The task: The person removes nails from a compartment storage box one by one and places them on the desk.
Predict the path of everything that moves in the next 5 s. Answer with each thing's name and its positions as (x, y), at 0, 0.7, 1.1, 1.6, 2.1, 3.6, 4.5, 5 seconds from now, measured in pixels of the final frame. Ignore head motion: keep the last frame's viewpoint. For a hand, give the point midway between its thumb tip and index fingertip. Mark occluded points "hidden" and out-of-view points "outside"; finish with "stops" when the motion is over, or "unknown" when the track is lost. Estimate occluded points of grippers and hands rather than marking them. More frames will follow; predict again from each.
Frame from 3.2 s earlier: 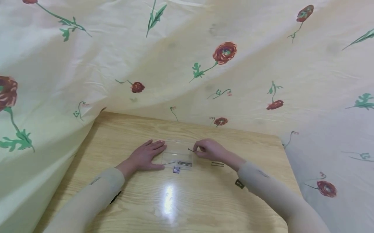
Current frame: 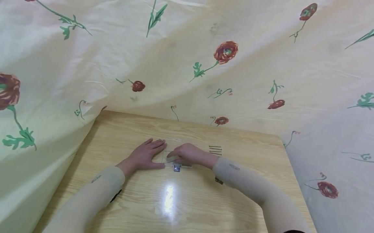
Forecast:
dark metal nail: (169, 162) hidden hidden hidden (169, 161) (219, 170) (215, 173) (215, 173)
right hand: (177, 160) (175, 162) (176, 163) (177, 162) (177, 162) (226, 173) (224, 172) (212, 159)

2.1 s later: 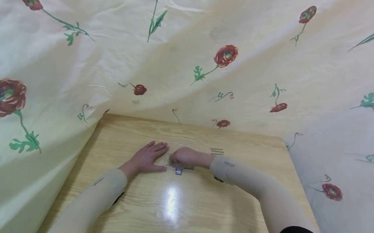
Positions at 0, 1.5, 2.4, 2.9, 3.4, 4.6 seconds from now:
dark metal nail: (171, 164) (221, 173) (217, 176) stops
right hand: (178, 165) (228, 176) (226, 175) (214, 162) (194, 158) (192, 165)

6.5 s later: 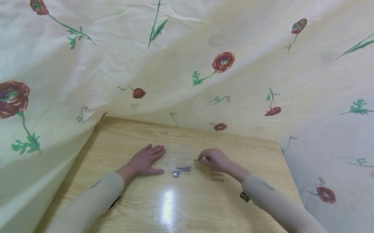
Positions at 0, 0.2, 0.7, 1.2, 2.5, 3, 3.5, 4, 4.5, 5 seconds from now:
dark metal nail: (198, 160) (209, 161) (221, 170) (217, 180) stops
right hand: (205, 162) (216, 162) (229, 171) (224, 182) (223, 182) (213, 170) (192, 159) (190, 164) (190, 168) (190, 167)

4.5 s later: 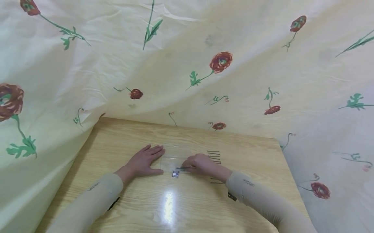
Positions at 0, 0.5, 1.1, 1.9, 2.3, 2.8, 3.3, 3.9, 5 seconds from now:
dark metal nail: hidden hidden hidden (183, 171) (190, 160) (211, 164) (221, 180) (219, 190) (221, 189)
right hand: (189, 169) (189, 168) (189, 171) (189, 170) (199, 161) (218, 165) (227, 179) (227, 189) (226, 186)

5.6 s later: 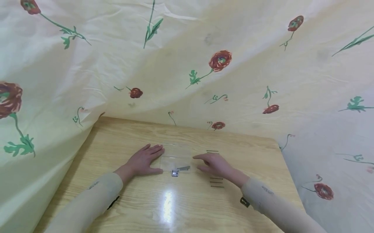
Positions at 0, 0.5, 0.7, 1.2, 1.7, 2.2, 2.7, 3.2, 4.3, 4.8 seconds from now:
dark metal nail: hidden hidden hidden hidden hidden hidden (180, 168) (183, 163) (219, 176) (219, 187)
right hand: (202, 163) (192, 160) (191, 162) (189, 166) (188, 168) (187, 169) (188, 170) (188, 165) (224, 177) (223, 188)

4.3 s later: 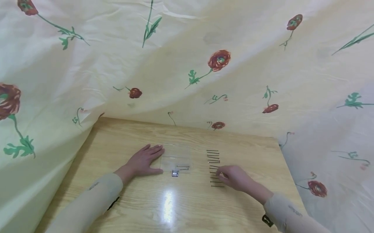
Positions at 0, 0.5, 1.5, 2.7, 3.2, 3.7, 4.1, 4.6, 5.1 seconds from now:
dark metal nail: (218, 175) (218, 187) (217, 190) stops
right hand: (223, 177) (223, 188) (218, 184) (189, 166) stops

